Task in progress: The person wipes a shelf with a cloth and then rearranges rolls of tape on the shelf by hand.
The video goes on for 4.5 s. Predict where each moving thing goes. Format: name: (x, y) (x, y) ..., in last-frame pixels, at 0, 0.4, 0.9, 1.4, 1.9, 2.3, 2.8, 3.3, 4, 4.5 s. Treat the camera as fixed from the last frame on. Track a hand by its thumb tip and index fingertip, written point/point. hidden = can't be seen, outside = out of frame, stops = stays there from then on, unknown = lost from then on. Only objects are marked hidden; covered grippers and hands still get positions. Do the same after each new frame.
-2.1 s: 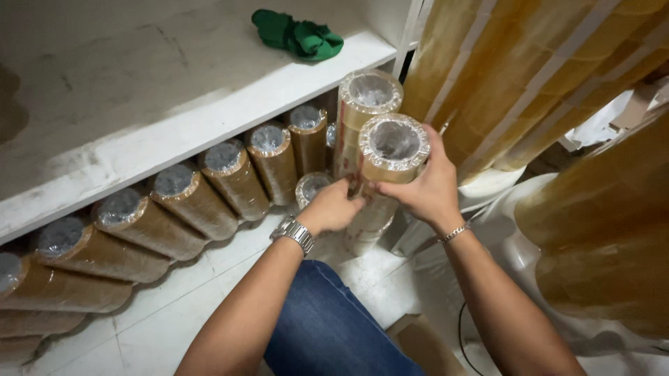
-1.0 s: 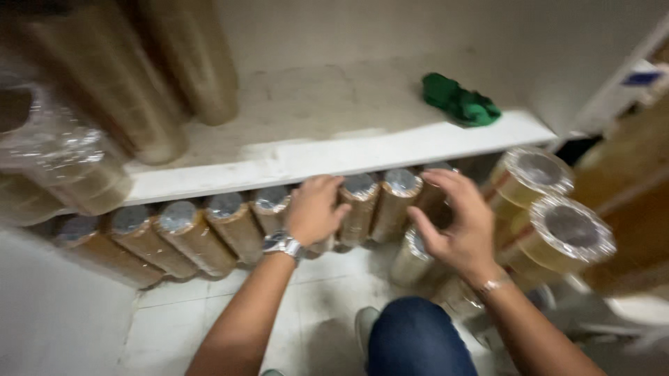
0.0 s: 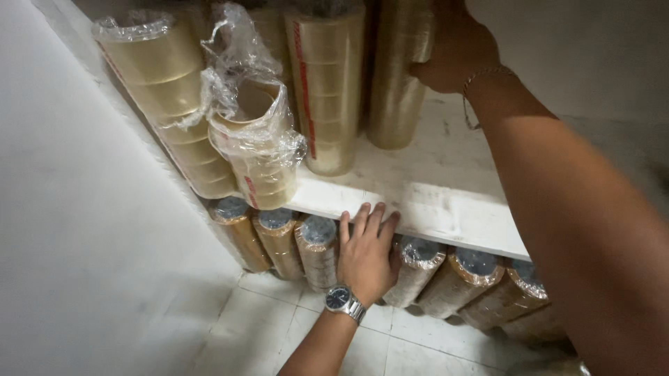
wrapped stack of clear tape rolls: (399, 73) (401, 66) (409, 72) (436, 165) (472, 216) (527, 281) outside outside outside hidden
left hand: (399, 254)/(399, 220) (402, 255)/(399, 219) (400, 266)/(397, 220) (400, 269)/(398, 224) (391, 237)/(375, 194) (448, 203)/(413, 192) (523, 279)/(499, 297) outside outside (541, 372)/(548, 347)
right hand: (406, 76)/(426, 3) (402, 84)/outside (409, 100)/(444, 30) (434, 226)/(496, 132) (482, 307)/(549, 248) outside/(650, 332) outside outside outside outside

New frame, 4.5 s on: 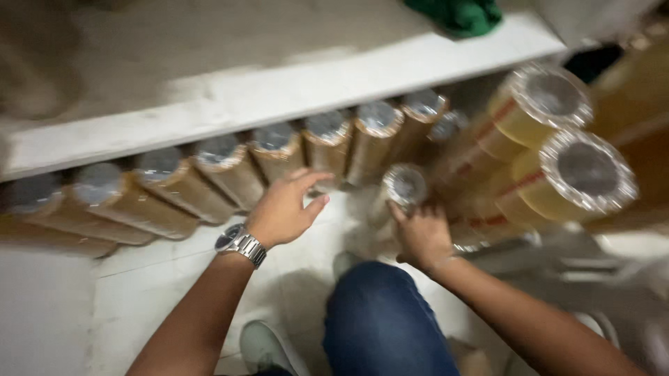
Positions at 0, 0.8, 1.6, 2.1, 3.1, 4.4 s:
wrapped stack of clear tape rolls: outside outside outside outside (82, 25) (365, 198)
left hand: (325, 203)/(331, 181) (177, 157)/(180, 132) (165, 149)/(168, 131) (163, 143)/(164, 127) (170, 161)/(164, 123) (325, 181)/(349, 189)
right hand: (396, 263)/(390, 209) (144, 18)/outside outside outside (175, 103)/outside (379, 263)/(369, 157)

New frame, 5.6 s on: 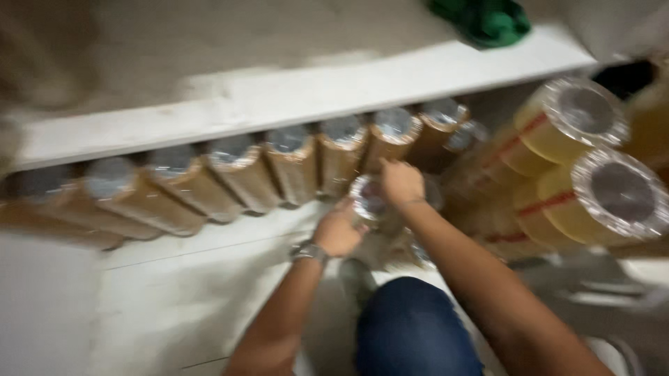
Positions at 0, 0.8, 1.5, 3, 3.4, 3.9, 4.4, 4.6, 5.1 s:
wrapped stack of clear tape rolls: (368, 201) (356, 217) stops
wrapped stack of clear tape rolls: (2, 3) (2, 3) (32, 8) (108, 90) (156, 115) (256, 172) (327, 190) (315, 207) (317, 210)
left hand: (366, 232)/(357, 208) (219, 164)/(214, 146) (161, 179)/(167, 167) (91, 159)/(128, 146) (91, 158)/(130, 143) (128, 163)/(179, 141) (275, 204)/(290, 221) (291, 206)/(293, 216) (297, 211)/(289, 201)
right hand: (386, 183)/(387, 180) (293, 163)/(292, 142) outside (97, 192)/(12, 21) (185, 232)/(142, 133) (293, 311)/(260, 205) (346, 271)/(337, 166) (317, 257)/(312, 182) (308, 240)/(318, 192)

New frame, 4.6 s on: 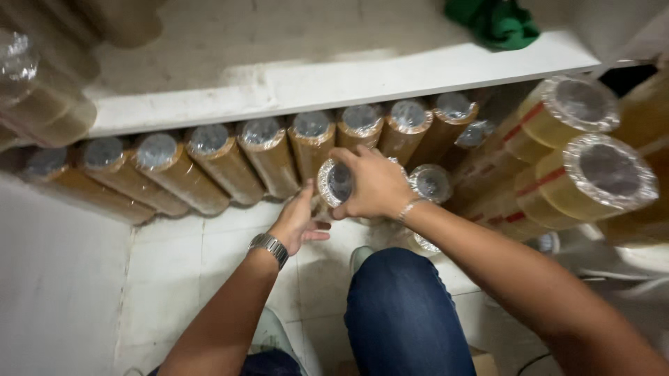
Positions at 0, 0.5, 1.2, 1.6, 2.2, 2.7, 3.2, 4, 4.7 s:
wrapped stack of clear tape rolls: (332, 188) (332, 196) (340, 203) stops
tape stack with torn plastic wrap: (44, 99) (44, 99) (44, 99) outside (271, 89) (296, 97) (280, 108) (300, 83) (275, 81)
left hand: (313, 178)/(312, 193) (317, 188)/(309, 181) outside outside (231, 130)/(239, 109) (273, 98)/outside (251, 128)/(225, 38) (262, 130)/(224, 39) (229, 77)/(224, 47)
right hand: (334, 223)/(332, 158) (325, 217)/(335, 175) (293, 197)/(299, 172) (218, 203)/(212, 163) (258, 137)/(268, 112) (275, 151)/(306, 89) (268, 167)/(293, 104) (311, 162)/(313, 152) (253, 79)/(277, 83)

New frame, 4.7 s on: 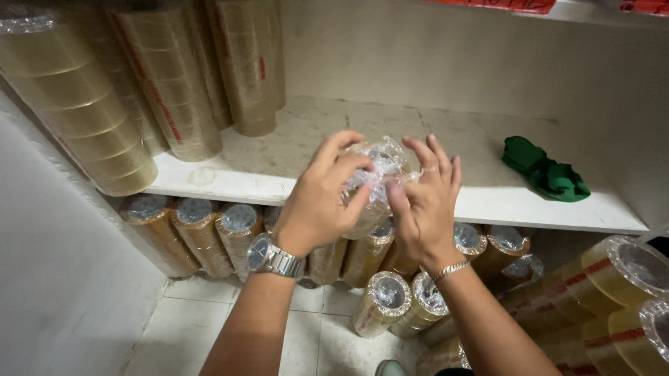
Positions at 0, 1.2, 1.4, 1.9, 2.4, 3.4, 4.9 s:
tape stack with torn plastic wrap: (373, 193) (366, 195) (366, 193) (366, 203) (361, 200) (366, 207) (375, 212)
left hand: (367, 193)/(372, 174) (342, 221)/(364, 182) (346, 209)/(350, 202) (360, 197)/(366, 195) (343, 199)/(350, 176) (358, 190)/(365, 178) (360, 203)/(378, 167)
right hand: (380, 197)/(385, 199) (363, 215)/(369, 172) (355, 229)/(363, 179) (353, 225)/(368, 187) (357, 208)/(356, 190) (373, 177)/(381, 158) (378, 208)/(375, 165)

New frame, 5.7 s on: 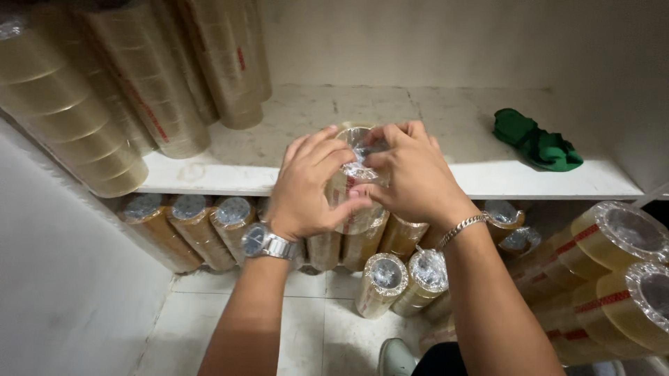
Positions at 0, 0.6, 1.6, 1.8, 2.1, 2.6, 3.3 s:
tape stack with torn plastic wrap: (358, 180) (365, 179) (362, 170) (369, 169) (367, 170) (365, 159) (379, 146)
left hand: (370, 197)/(357, 166) (364, 212)/(355, 184) (367, 215)/(331, 152) (345, 196)/(334, 167) (331, 177)/(334, 175) (358, 172)/(346, 161) (340, 152)/(344, 161)
right hand: (358, 201)/(367, 179) (354, 232)/(373, 130) (355, 198)/(393, 124) (369, 189)/(404, 121) (365, 192)/(395, 127) (350, 199)/(385, 129) (351, 189)/(399, 118)

